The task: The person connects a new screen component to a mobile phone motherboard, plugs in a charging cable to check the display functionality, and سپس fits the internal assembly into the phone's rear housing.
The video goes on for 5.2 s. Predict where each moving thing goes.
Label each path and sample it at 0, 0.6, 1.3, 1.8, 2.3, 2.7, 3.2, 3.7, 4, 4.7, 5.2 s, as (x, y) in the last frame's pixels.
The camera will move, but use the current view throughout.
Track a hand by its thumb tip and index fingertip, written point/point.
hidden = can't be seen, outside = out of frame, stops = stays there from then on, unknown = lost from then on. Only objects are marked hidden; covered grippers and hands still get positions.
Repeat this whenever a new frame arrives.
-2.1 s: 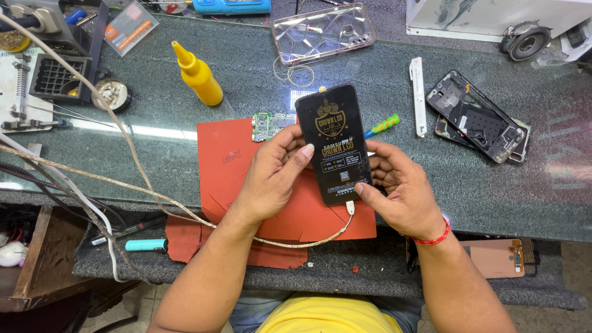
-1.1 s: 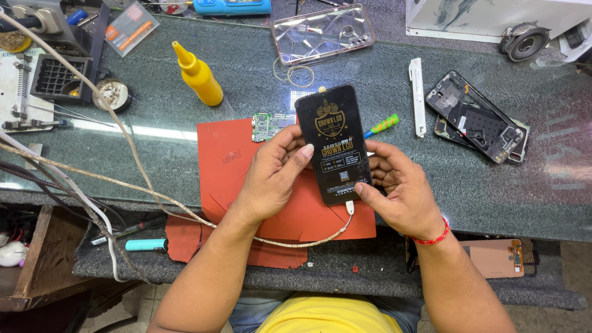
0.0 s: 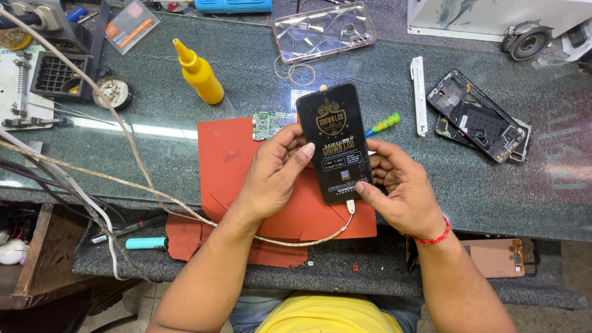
black smartphone with printed screen film and open back: (335, 143) (336, 143) (335, 144) (336, 144) (336, 144) (335, 144) (335, 144) (336, 143) (319, 131) (315, 129) (321, 134)
dirty white charging cable: (185, 208) (185, 208) (185, 208) (185, 208) (185, 208) (185, 208) (185, 208) (185, 208) (183, 208) (196, 216) (190, 220)
left hand: (311, 147)/(321, 130) (311, 147)/(322, 129) (311, 147)/(322, 131) (311, 147)/(321, 130) (310, 148)/(321, 131) (311, 148)/(322, 130) (311, 147)/(322, 130) (311, 147)/(323, 129) (293, 134)/(302, 117) (285, 134)/(297, 117) (292, 137)/(304, 116)
right hand: (358, 186)/(360, 142) (372, 175)/(364, 143) (361, 181)/(360, 144) (361, 180)/(360, 144) (361, 180)/(359, 144) (360, 180)/(360, 144) (361, 180)/(360, 144) (359, 183)/(360, 142) (350, 169)/(338, 131) (344, 164)/(332, 126) (344, 171)/(340, 134)

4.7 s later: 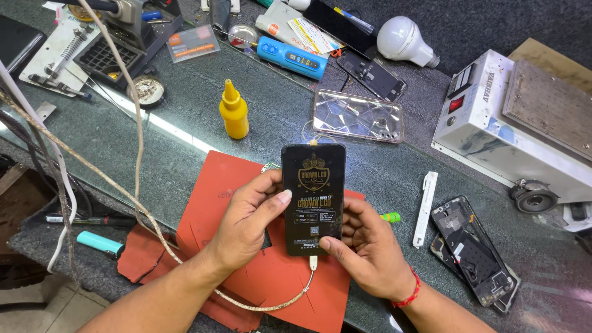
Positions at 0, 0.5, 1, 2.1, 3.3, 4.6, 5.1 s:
black smartphone with printed screen film and open back: (314, 199) (317, 206) (284, 221) (283, 221) (312, 190) (323, 181) (322, 182)
dirty white charging cable: (165, 242) (156, 244) (149, 207) (155, 209) (163, 231) (133, 246) (117, 265)
left hand: (285, 194)/(302, 182) (290, 200)/(308, 184) (277, 214)/(319, 192) (277, 207)/(318, 193) (297, 228)/(313, 184) (311, 231)/(322, 208) (307, 232)/(320, 204)
right hand: (328, 242)/(330, 202) (325, 249)/(335, 212) (319, 280)/(303, 248) (319, 281)/(299, 252) (335, 232)/(336, 202) (334, 223)/(338, 197) (336, 232)/(335, 200)

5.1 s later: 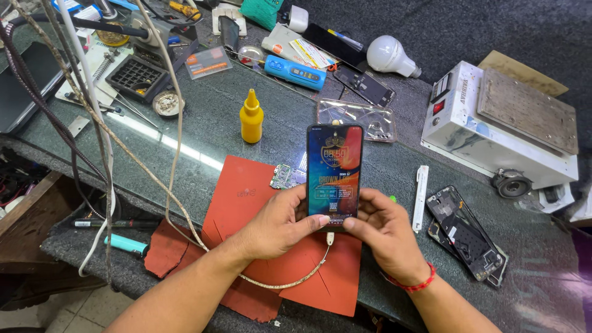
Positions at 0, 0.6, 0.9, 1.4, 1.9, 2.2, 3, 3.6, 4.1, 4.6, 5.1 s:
black smartphone with printed screen film and open back: (334, 178) (329, 184) (323, 190) (324, 186) (324, 188) (323, 189) (325, 186) stops
left hand: (324, 220)/(333, 196) (329, 233)/(333, 177) (307, 185)/(325, 181) (288, 169)/(335, 175) (294, 174)/(340, 181) (293, 175)/(336, 179) (315, 197)/(330, 175) (315, 227)/(334, 180) (315, 227)/(333, 182) (315, 228)/(330, 188) (313, 227)/(320, 193)
right hand: (349, 221)/(345, 194) (340, 232)/(334, 203) (334, 243)/(330, 208) (333, 247)/(329, 206) (335, 246)/(333, 202) (336, 245)/(334, 203) (336, 235)/(333, 200) (338, 235)/(336, 196) (337, 236)/(334, 198) stops

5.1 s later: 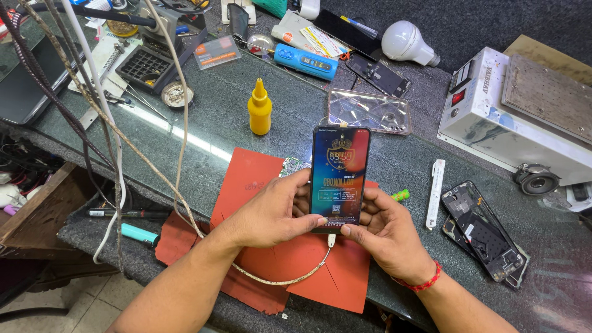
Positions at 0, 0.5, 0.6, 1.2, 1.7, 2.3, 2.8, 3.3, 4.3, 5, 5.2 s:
left hand: (322, 221)/(330, 187) (322, 221)/(329, 188) (321, 221)/(329, 188) (324, 221)/(331, 185) (324, 221)/(330, 187) (329, 216)/(332, 175) (335, 217)/(331, 163) (330, 213)/(328, 162) (329, 210)/(334, 177) (333, 220)/(334, 180) (335, 217)/(336, 177)
right hand: (344, 230)/(342, 193) (344, 230)/(343, 194) (344, 230)/(343, 194) (346, 229)/(345, 192) (348, 228)/(347, 192) (344, 233)/(345, 202) (350, 226)/(352, 195) (367, 224)/(354, 191) (352, 225)/(349, 190) stops

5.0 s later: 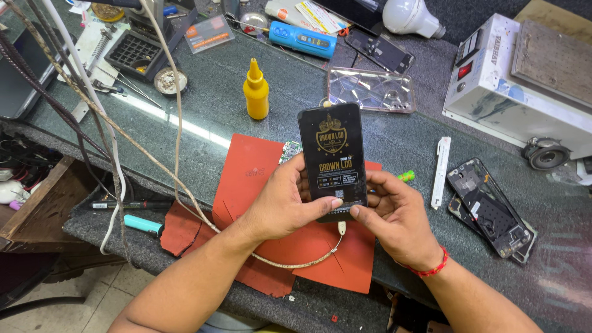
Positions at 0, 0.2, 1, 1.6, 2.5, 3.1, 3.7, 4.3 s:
black smartphone with printed screen film and open back: (334, 162) (333, 160) (325, 155) (287, 134) (321, 154) (313, 147) (334, 167) (348, 186)
dirty white charging cable: (198, 208) (198, 208) (197, 209) (200, 205) (215, 200) (208, 203) (197, 206) (194, 202)
left hand: (336, 204)/(336, 163) (338, 202)/(337, 161) (337, 208)/(330, 155) (320, 175)/(299, 141) (336, 189)/(325, 149) (336, 189)/(319, 151) (338, 216)/(335, 168) (343, 233)/(353, 179)
right hand: (355, 211)/(353, 176) (356, 210)/(354, 174) (352, 207)/(358, 170) (342, 218)/(342, 213) (351, 218)/(356, 210) (355, 215)/(360, 203) (378, 214)/(376, 208) (357, 226)/(366, 199)

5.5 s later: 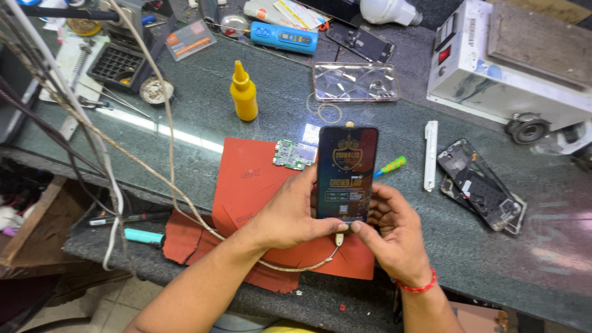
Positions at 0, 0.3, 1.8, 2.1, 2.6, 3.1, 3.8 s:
black smartphone with printed screen film and open back: (345, 179) (348, 179) (347, 172) (308, 187) (271, 252) (266, 245) (268, 245)
dirty white charging cable: (194, 210) (194, 210) (194, 210) (204, 218) (204, 212) (196, 206) (203, 200)
left hand: (343, 225)/(347, 173) (345, 226)/(349, 174) (341, 217)/(346, 159) (333, 234)/(316, 163) (309, 274)/(273, 194) (292, 275)/(286, 193) (293, 275)/(289, 192)
right hand: (355, 225)/(363, 186) (361, 224)/(365, 188) (355, 220)/(370, 186) (349, 229)/(350, 206) (311, 259)/(317, 242) (340, 256)/(338, 236) (336, 253)/(335, 240)

